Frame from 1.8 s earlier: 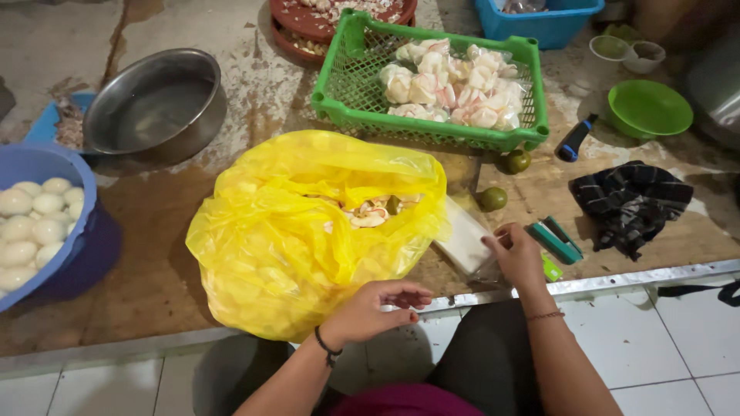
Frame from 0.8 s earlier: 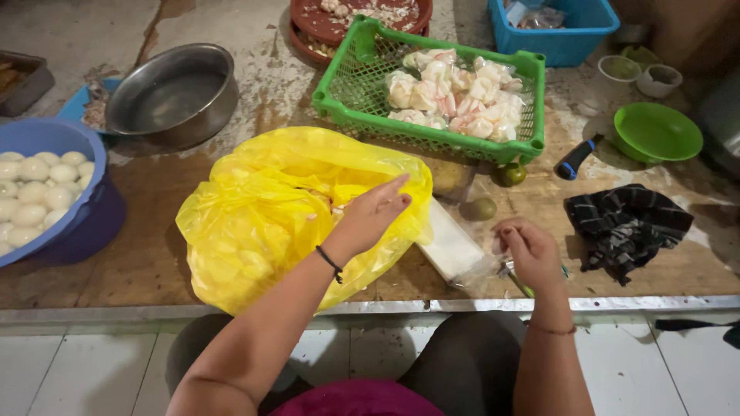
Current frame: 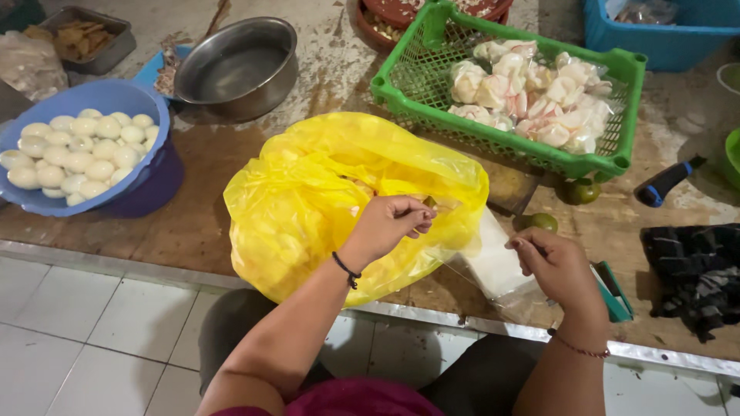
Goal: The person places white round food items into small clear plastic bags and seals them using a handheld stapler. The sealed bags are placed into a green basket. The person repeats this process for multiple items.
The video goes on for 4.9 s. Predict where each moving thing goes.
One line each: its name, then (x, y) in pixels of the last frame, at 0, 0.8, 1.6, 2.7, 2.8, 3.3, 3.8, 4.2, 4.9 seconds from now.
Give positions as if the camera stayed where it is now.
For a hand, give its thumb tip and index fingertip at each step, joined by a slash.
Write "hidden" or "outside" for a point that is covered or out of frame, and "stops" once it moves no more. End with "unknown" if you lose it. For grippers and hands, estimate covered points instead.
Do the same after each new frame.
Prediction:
small clear plastic bag: (468, 248) (429, 259) (436, 257) (419, 244) (424, 243) (367, 217) (357, 230) (281, 193) (266, 198)
left hand: (422, 215)/(429, 215) (429, 263)/(425, 260) (414, 264)/(423, 259) (402, 256)/(401, 233) (414, 279)/(409, 261) (387, 248)/(373, 180) (369, 226)/(364, 193) (288, 179)/(302, 154) (271, 191)/(293, 166)
right hand: (518, 243)/(511, 248) (441, 276)/(433, 257) (451, 265)/(457, 254) (457, 250)/(442, 234) (473, 237)/(458, 216) (475, 236)/(427, 229) (456, 242)/(387, 238) (445, 207)/(431, 190) (437, 223)/(442, 216)

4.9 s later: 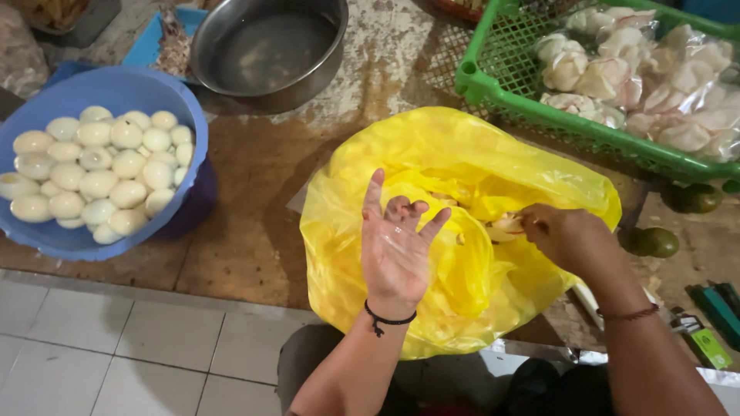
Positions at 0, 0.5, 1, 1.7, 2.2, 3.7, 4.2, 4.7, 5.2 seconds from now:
small clear plastic bag: (353, 217) (347, 219) (349, 211) (359, 221) (366, 216) (409, 187) (410, 191) (455, 231) (464, 224)
white pink-edged cracker: (509, 225) (510, 221) (512, 216) (480, 259) (473, 257) (520, 243) (504, 236) (481, 239) (459, 214)
left hand: (365, 212)/(377, 174) (357, 213)/(372, 174) (347, 201)/(374, 169) (358, 208)/(382, 169) (399, 238)/(388, 180) (414, 203)/(419, 205) (414, 205)/(419, 204) (455, 223)/(445, 199) (466, 229)/(450, 196)
right hand: (526, 228)/(529, 218) (508, 239)/(507, 226) (522, 234)/(524, 214) (488, 284)/(494, 261) (479, 282)/(488, 259) (525, 264)/(538, 266) (513, 257)/(517, 253) (495, 266)/(507, 240) (485, 269)/(492, 241)

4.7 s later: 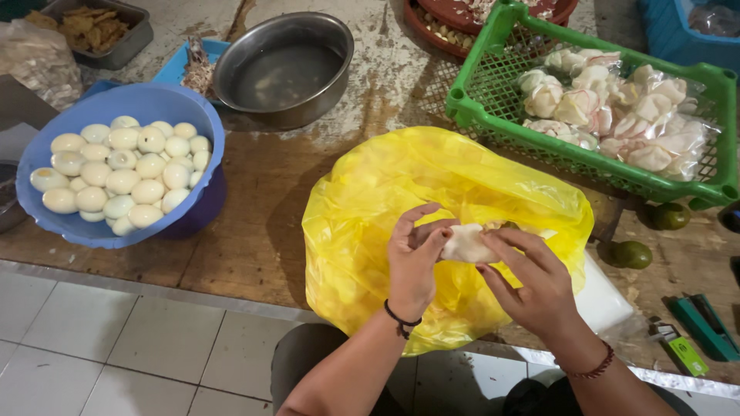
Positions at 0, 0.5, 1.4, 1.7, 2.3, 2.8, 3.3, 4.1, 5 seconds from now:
small clear plastic bag: (445, 237) (453, 231) (483, 232) (476, 239) (476, 260) (475, 245) (468, 253) (472, 259) (488, 245)
white pink-edged cracker: (468, 244) (449, 223) (472, 228) (461, 235) (461, 260) (452, 243) (449, 260) (449, 269) (465, 254)
left hand: (445, 231)/(436, 209) (455, 235)/(441, 207) (427, 229)/(437, 214) (431, 237)/(440, 230) (447, 266)/(455, 258) (437, 239)/(452, 237) (438, 241)/(448, 247) (446, 240)/(463, 246) (447, 249)/(455, 238)
right hand: (481, 268)/(491, 242) (472, 272)/(478, 245) (521, 258)/(508, 240) (513, 283)/(505, 246) (502, 296)/(490, 258) (508, 281)/(488, 257) (503, 283)/(481, 263) (489, 280)/(482, 265) (503, 262)/(498, 251)

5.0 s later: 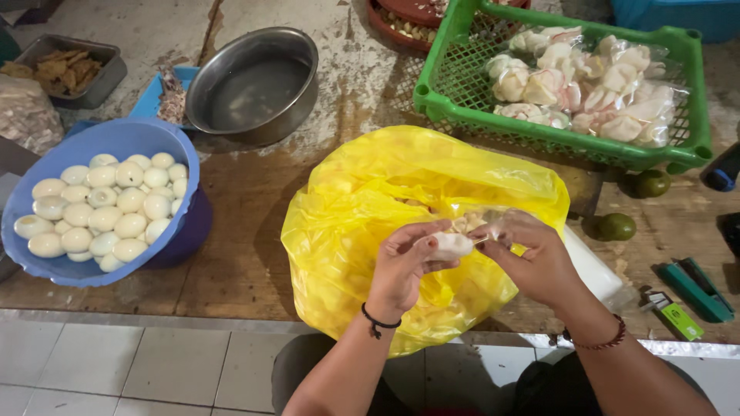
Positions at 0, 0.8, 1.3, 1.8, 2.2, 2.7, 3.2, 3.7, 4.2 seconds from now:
small clear plastic bag: (468, 235) (437, 231) (440, 231) (446, 234) (451, 232) (458, 237) stops
white pink-edged cracker: (447, 246) (406, 237) (408, 239) (408, 240) (411, 242) (425, 249) (428, 247) (424, 249) (421, 248)
white pink-edged cracker: hidden hidden (512, 218) (546, 196) (520, 211) (469, 228) (454, 226) (439, 226) (433, 229)
left hand: (429, 243)/(436, 231) (388, 224)/(393, 218) (390, 224)/(396, 218) (392, 224)/(397, 221) (401, 227)/(407, 220) (419, 233)/(425, 228) (424, 240)/(427, 216) (426, 243)/(423, 219) (421, 245)/(419, 217)
right hand: (485, 249)/(478, 239) (504, 233)/(497, 224) (533, 217)/(520, 202) (565, 219)/(566, 196) (546, 233)/(540, 212) (555, 235)/(493, 234) (537, 240)/(499, 250) (516, 266)/(470, 234) (487, 289)/(457, 247)

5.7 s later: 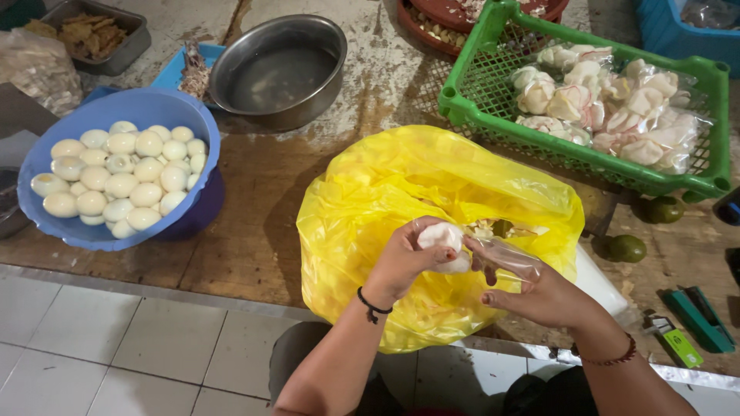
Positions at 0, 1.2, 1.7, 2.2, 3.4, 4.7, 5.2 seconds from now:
small clear plastic bag: (474, 252) (442, 241) (444, 247) (444, 243) (358, 229) (366, 224) (371, 223)
white pink-edged cracker: (449, 259) (429, 244) (431, 246) (425, 238) (340, 215) (346, 218) (349, 216)
white pink-edged cracker: (441, 239) (441, 230) (443, 231) (444, 230) (357, 207) (368, 210) (374, 206)
small white cracker: hidden hidden hidden hidden hidden (495, 238) (495, 257)
left hand: (449, 253)/(448, 231) (424, 229)/(427, 192) (411, 218)/(434, 193) (442, 233)/(434, 196) (335, 213)/(338, 174) (356, 222)/(345, 176) (365, 220)/(353, 170)
right hand: (479, 301)/(464, 242) (463, 306)/(446, 260) (474, 309)/(443, 265) (471, 306)/(455, 269) (516, 250)/(514, 236) (511, 239)/(513, 233) (524, 229)/(524, 221)

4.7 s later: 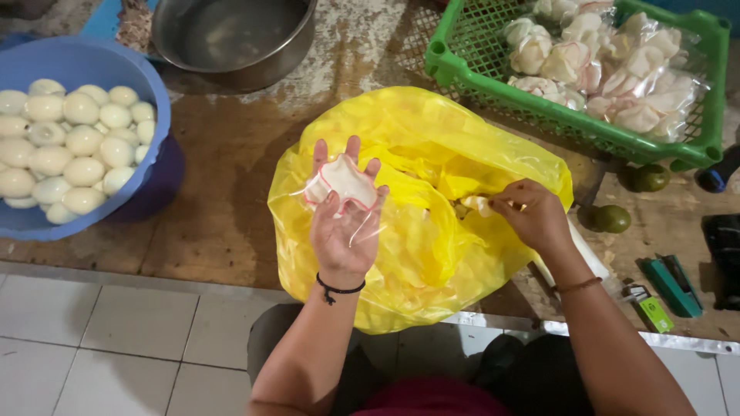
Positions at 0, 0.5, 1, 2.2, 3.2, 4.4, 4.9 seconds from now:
small clear plastic bag: (346, 199) (352, 197) (370, 209) (423, 230) (441, 248) (485, 256) (489, 271)
white pink-edged cracker: (324, 192) (327, 190) (327, 199) (377, 223) (401, 246) (454, 243) (453, 255)
white pink-edged cracker: (348, 183) (354, 178) (357, 185) (407, 205) (430, 231) (477, 234) (475, 254)
small white cracker: (479, 206) (479, 226) (480, 253) (455, 254) (459, 263) (500, 266) (502, 276)
left hand: (335, 197)/(320, 144) (345, 195)/(329, 136) (353, 211)/(327, 140) (408, 232)/(382, 166) (433, 258)/(415, 197) (460, 253)/(464, 213) (465, 265)/(470, 235)
right hand: (495, 207)/(497, 200) (509, 196)/(510, 189) (508, 248)/(504, 243) (476, 268)/(481, 261) (477, 275)/(479, 269) (517, 287)/(527, 283) (522, 296)/(517, 284)

